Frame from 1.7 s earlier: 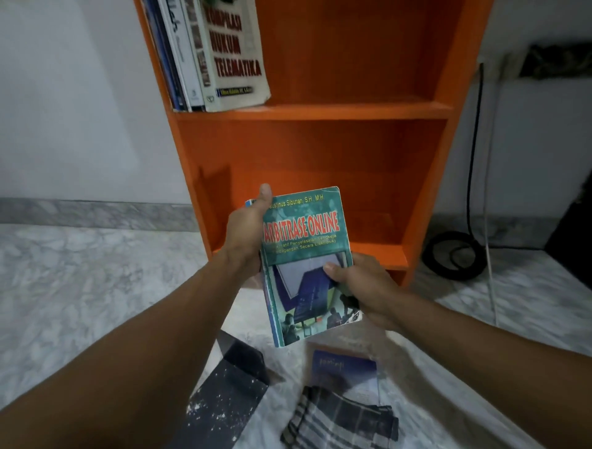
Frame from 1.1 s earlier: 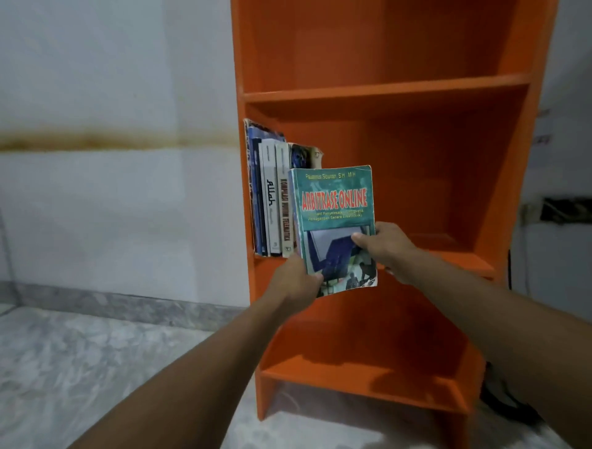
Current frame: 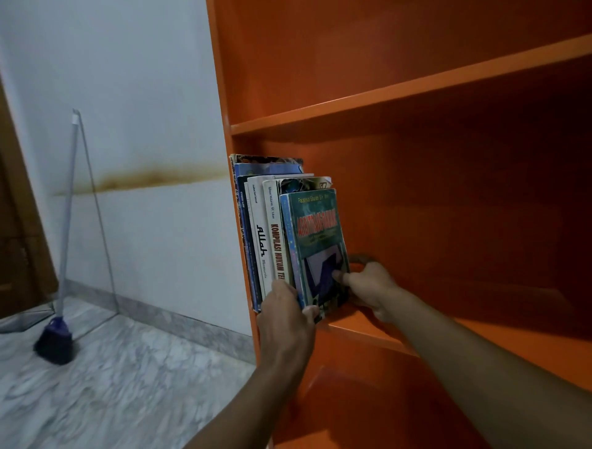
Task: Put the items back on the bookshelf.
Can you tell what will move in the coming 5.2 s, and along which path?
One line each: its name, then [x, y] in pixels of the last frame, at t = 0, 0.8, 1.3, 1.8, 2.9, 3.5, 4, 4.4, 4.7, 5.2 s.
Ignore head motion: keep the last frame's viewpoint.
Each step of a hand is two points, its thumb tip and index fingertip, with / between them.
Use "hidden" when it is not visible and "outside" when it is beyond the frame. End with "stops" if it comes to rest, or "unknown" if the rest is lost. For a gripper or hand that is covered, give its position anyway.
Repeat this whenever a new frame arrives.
left hand: [316, 302]/[300, 293] [300, 301]/[291, 305] [305, 363]/[293, 361] outside outside outside outside outside outside outside
right hand: [333, 274]/[339, 261] [328, 287]/[336, 285] [343, 347]/[360, 315] outside outside outside outside outside outside outside

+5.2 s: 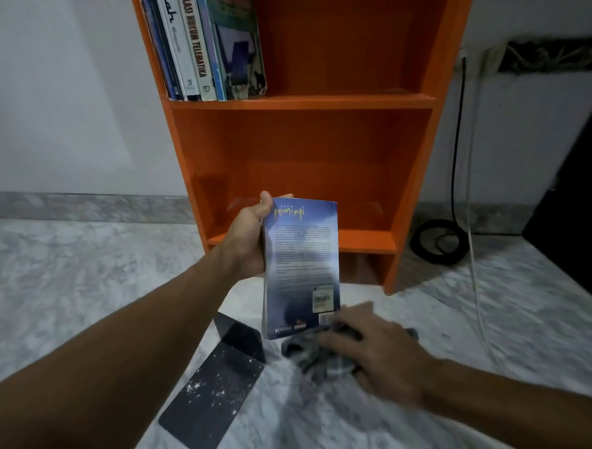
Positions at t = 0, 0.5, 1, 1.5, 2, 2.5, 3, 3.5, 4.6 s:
blue Sang Pemimpi paperback: [302, 267] [303, 259] [285, 244] [274, 233] [316, 230] [328, 256] [319, 264] [318, 259] [309, 246]
gray plaid cloth: [319, 354] [325, 355] [366, 356] [387, 366] [361, 288] [376, 271] [345, 380] [309, 312] [296, 273]
left hand: [268, 193]/[295, 204] [270, 189]/[290, 200] [237, 186]/[255, 196] [220, 176]/[250, 186] [289, 150]/[282, 186] [292, 175]/[320, 205] [287, 177]/[321, 207] [285, 173]/[317, 195] [274, 173]/[308, 199]
right hand: [342, 362]/[312, 338] [330, 354]/[316, 344] [367, 342]/[356, 343] [389, 340]/[375, 357] [328, 257]/[334, 242] [360, 272]/[354, 255] [337, 381]/[324, 377] [320, 331]/[293, 310] [303, 301]/[282, 275]

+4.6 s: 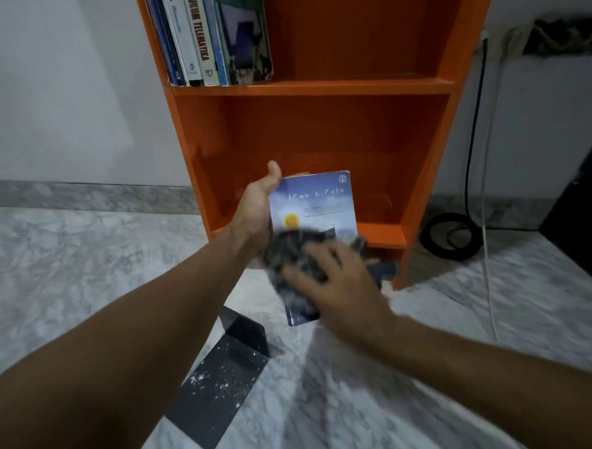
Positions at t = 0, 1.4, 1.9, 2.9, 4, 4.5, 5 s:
blue Sang Pemimpi paperback: [314, 241] [315, 194] [285, 36] [255, 22] [235, 17] [243, 14] [243, 14]
gray plaid cloth: [301, 268] [325, 408] stops
left hand: [278, 163]/[314, 190] [294, 164]/[295, 184] [258, 94]/[259, 101] [250, 60]/[248, 66] [238, 48]/[219, 74] [240, 105]/[226, 115] [264, 257]/[249, 240]
right hand: [308, 297]/[286, 269] [336, 213]/[333, 207] [306, 48]/[313, 50] [281, 32]/[280, 31] [266, 55]/[270, 61] [272, 66]/[277, 68] [321, 213]/[330, 208]

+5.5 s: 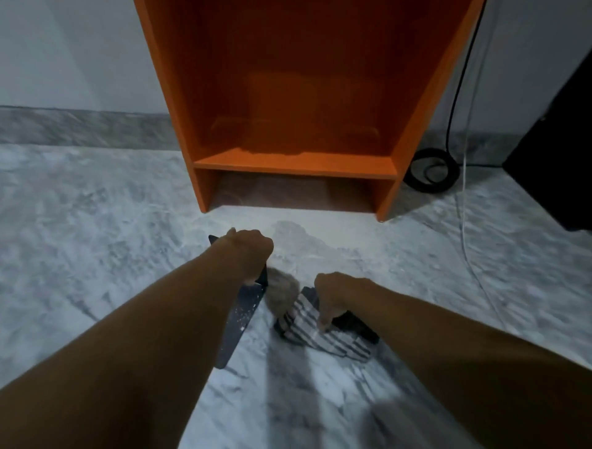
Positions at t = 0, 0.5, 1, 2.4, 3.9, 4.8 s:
gray plaid cloth: [326, 329] [339, 330] [382, 300] [402, 251] [453, 138] [414, 136]
black metal bookend: [242, 305] [230, 312] [285, 301] [359, 182] [372, 175] [358, 166]
left hand: [247, 270]/[256, 256] [245, 257]/[252, 250] [263, 241]/[252, 245] [314, 137]/[305, 141] [332, 133]/[320, 128] [321, 135]/[324, 138]
right hand: [321, 324]/[323, 294] [313, 333]/[328, 323] [354, 274]/[353, 260] [381, 261]/[372, 238] [396, 167]/[399, 143] [384, 176]/[390, 143]

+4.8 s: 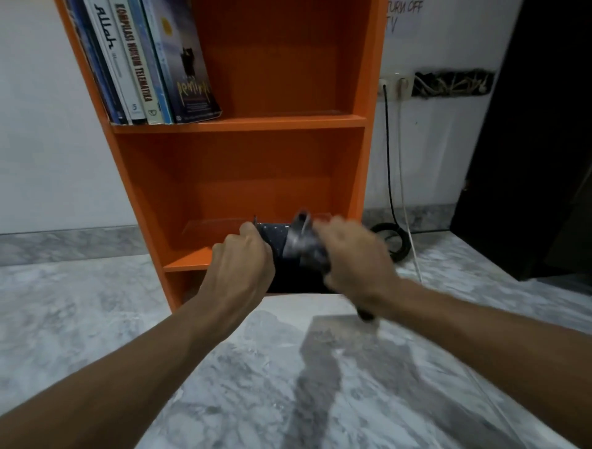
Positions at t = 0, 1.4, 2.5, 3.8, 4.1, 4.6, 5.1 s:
gray plaid cloth: [307, 243] [287, 332] [271, 330] [321, 199] [279, 359] [268, 360] [316, 246]
black metal bookend: [289, 261] [295, 255] [276, 246] [272, 265] [272, 246] [263, 233] [276, 247]
left hand: [257, 238]/[259, 240] [237, 244]/[238, 218] [206, 221]/[219, 209] [228, 232]/[236, 247] [224, 215]/[232, 228] [208, 211]/[224, 225] [245, 207]/[250, 222]
right hand: [319, 263]/[317, 236] [284, 310]/[274, 290] [280, 330]/[268, 330] [320, 214]/[313, 197] [290, 361]/[271, 347] [298, 353]/[259, 340] [310, 232]/[323, 229]

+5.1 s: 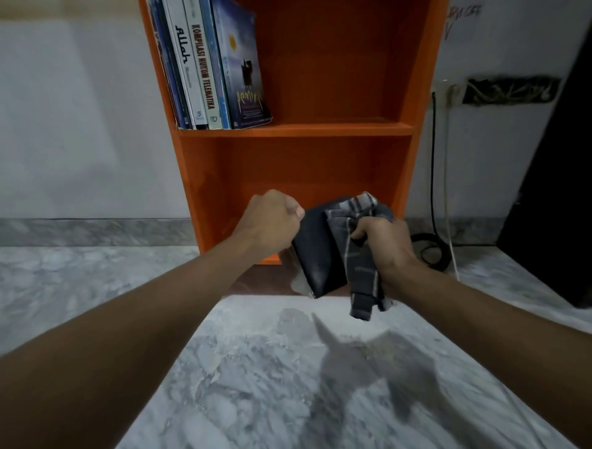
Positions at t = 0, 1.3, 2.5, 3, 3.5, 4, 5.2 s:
gray plaid cloth: [359, 250] [331, 318] [297, 242] [290, 325] [305, 428] [309, 425] hidden
black metal bookend: [319, 248] [273, 241] [281, 243] [280, 243] [279, 300] [279, 302] [269, 52]
left hand: [293, 209]/[296, 223] [228, 183]/[247, 202] [243, 189]/[268, 202] [221, 196]/[240, 214] [246, 253]/[253, 270] [251, 249]/[256, 273] [219, 42]/[153, 44]
right hand: [353, 237]/[366, 234] [345, 330]/[323, 300] [317, 260]/[302, 233] [299, 321]/[285, 315] [291, 401]/[295, 375] [294, 338]/[295, 288] [253, 88]/[286, 45]

